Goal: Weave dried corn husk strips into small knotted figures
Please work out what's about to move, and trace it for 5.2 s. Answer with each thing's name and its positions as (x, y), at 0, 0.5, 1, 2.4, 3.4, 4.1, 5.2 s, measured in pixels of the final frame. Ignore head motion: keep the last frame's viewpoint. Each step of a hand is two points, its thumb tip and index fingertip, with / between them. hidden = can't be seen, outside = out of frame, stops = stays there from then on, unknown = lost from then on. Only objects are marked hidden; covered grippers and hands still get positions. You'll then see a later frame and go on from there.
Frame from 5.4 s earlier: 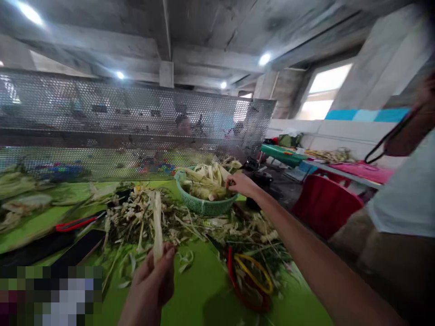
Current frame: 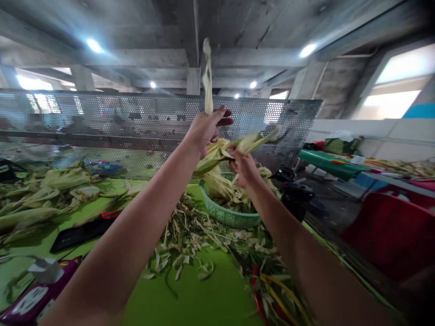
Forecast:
narrow pale corn husk strips: (208, 92) (196, 167) (214, 185) (206, 210) (219, 191) (210, 202) (186, 223)
bunch of broad corn husks: (224, 152) (230, 184) (236, 184) (228, 186) stops
long pointed corn husk leaf: hidden hidden (224, 185) (213, 198) (230, 187) (230, 197) (204, 213)
left hand: (228, 105)/(230, 116) (210, 173)/(212, 178) (226, 208)/(222, 199) (220, 225)/(217, 230) (233, 206)/(226, 214) (220, 220)/(218, 223) (206, 237)/(204, 240)
right hand: (229, 150)/(226, 150) (254, 208)/(251, 201) (247, 210)/(249, 210) (220, 219)/(224, 220) (240, 201)/(239, 197) (232, 216)/(234, 215) (209, 233)/(213, 226)

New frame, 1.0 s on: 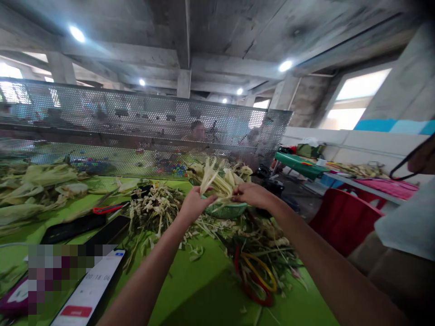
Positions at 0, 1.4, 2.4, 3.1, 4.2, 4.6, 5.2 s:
narrow pale corn husk strips: (205, 178) (197, 201) (209, 184) (201, 194) (180, 212) stops
long pointed corn husk leaf: (213, 178) (203, 190) (220, 181) (219, 189) (194, 203) stops
left hand: (215, 198)/(211, 191) (210, 213)/(207, 217) (221, 197)/(215, 204) (209, 209)/(208, 212) (198, 222)/(196, 226) stops
right hand: (232, 200)/(233, 200) (209, 207)/(213, 208) (226, 192)/(225, 190) (220, 204)/(221, 204) (201, 219)/(204, 213) (200, 220)/(202, 220) (198, 220)/(202, 221)

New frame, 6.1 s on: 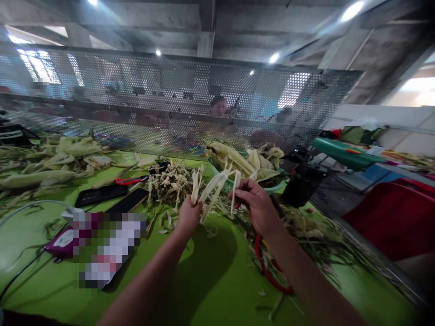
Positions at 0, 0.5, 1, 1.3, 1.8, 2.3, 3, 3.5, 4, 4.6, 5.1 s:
narrow pale corn husk strips: (195, 189) (193, 191) (195, 181) (206, 187) (199, 188) (194, 185) (194, 184) (191, 185) (192, 187) (197, 188) (196, 188)
thin corn husk strip: (236, 184) (291, 172) (251, 173) (232, 182) (197, 169) (187, 164) (170, 187) (171, 196) (171, 201) (180, 203) (177, 196)
red and yellow scissors: (264, 257) (264, 257) (264, 257) (264, 257) (264, 257) (264, 257) (268, 255) (282, 240) (257, 243) (250, 240) (270, 254)
left hand: (202, 202)/(199, 203) (199, 204)/(198, 204) (199, 191)/(206, 194) (214, 199)/(217, 201) (212, 197)/(211, 201) (211, 195)/(208, 198) (211, 199)/(207, 197) (210, 197)/(206, 197) (212, 197)/(208, 198) (219, 199)/(214, 202) (214, 200)/(212, 202)
right hand: (237, 190)/(240, 191) (292, 179)/(299, 173) (245, 190)/(247, 189) (224, 202)/(227, 201) (220, 202)/(220, 204) (214, 211)/(215, 212) (281, 265)/(268, 246) (275, 245)/(269, 224) (245, 238)/(240, 222) (239, 231)/(233, 223) (264, 252)/(259, 237)

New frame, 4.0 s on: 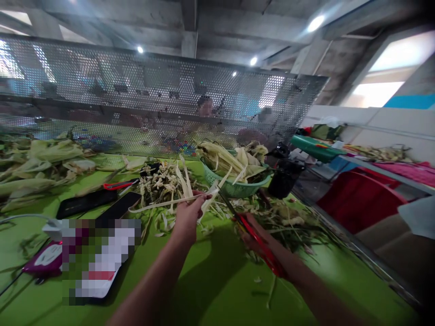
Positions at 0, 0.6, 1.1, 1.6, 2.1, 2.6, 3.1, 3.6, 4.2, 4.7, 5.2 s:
narrow pale corn husk strips: (187, 187) (193, 188) (192, 189) (196, 189) (193, 189) (197, 189) (199, 188) (222, 195) (234, 199) (240, 209) (198, 209)
thin corn husk strip: (167, 203) (176, 204) (173, 197) (182, 176) (183, 178) (187, 174) (191, 179) hidden hidden hidden hidden
red and yellow scissors: (252, 235) (247, 234) (263, 244) (263, 255) stops
left hand: (207, 195)/(204, 197) (214, 197)/(210, 201) (209, 199)/(208, 200) (207, 203)/(210, 201) (204, 195)/(207, 199) (208, 195)/(214, 202) (209, 195)/(216, 201) (222, 207)/(224, 203) (228, 211)/(228, 220) (230, 216)/(224, 227) (194, 222)/(192, 235)
right hand: (241, 232)/(234, 218) (236, 226)/(228, 219) (257, 243)/(252, 229) (219, 210)/(217, 213) (211, 216)/(213, 222) (206, 218)/(204, 214) (205, 222)/(201, 224) (223, 208)/(217, 201) (235, 201)/(235, 200) (265, 190)/(267, 189) outside

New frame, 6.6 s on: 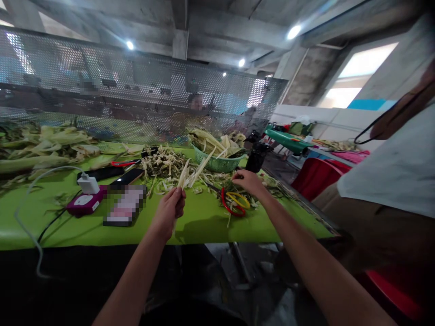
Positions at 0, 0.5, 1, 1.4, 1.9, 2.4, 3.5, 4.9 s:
narrow pale corn husk strips: (183, 178) (195, 176) (211, 174) (194, 171) (175, 172) (194, 178) (221, 207) (194, 191)
left hand: (184, 188)/(184, 197) (197, 185)/(197, 193) (212, 181)/(213, 188) (194, 180)/(195, 186) (178, 180)/(179, 188) (197, 183)/(200, 188) (211, 209)/(212, 220) (191, 189)/(193, 195)
right hand: (234, 181)/(234, 181) (235, 170)/(234, 167) (218, 180)/(216, 176) (222, 184)/(219, 181) (210, 186)/(210, 189) (203, 190)/(204, 192) (210, 192)/(210, 192) (201, 198)/(201, 197)

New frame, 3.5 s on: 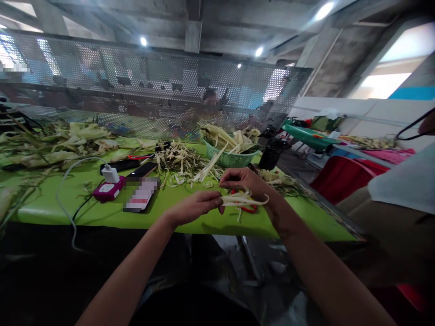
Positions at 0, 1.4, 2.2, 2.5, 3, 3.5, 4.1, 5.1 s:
narrow pale corn husk strips: (232, 200) (206, 185) (208, 186) (205, 186) (206, 183) (205, 184) (213, 183) (205, 213)
left hand: (222, 202)/(224, 212) (203, 182)/(205, 188) (205, 184)/(208, 190) (203, 186)/(205, 192) (206, 184)/(208, 189) (202, 189)/(205, 186) (210, 196)/(215, 188) (206, 190)/(203, 193)
right hand: (222, 186)/(222, 186) (212, 191)/(212, 190) (214, 187)/(213, 188) (209, 192)/(208, 194) (212, 188)/(212, 189) (209, 186)/(208, 188) (213, 189)/(213, 191) (209, 198)/(208, 198)

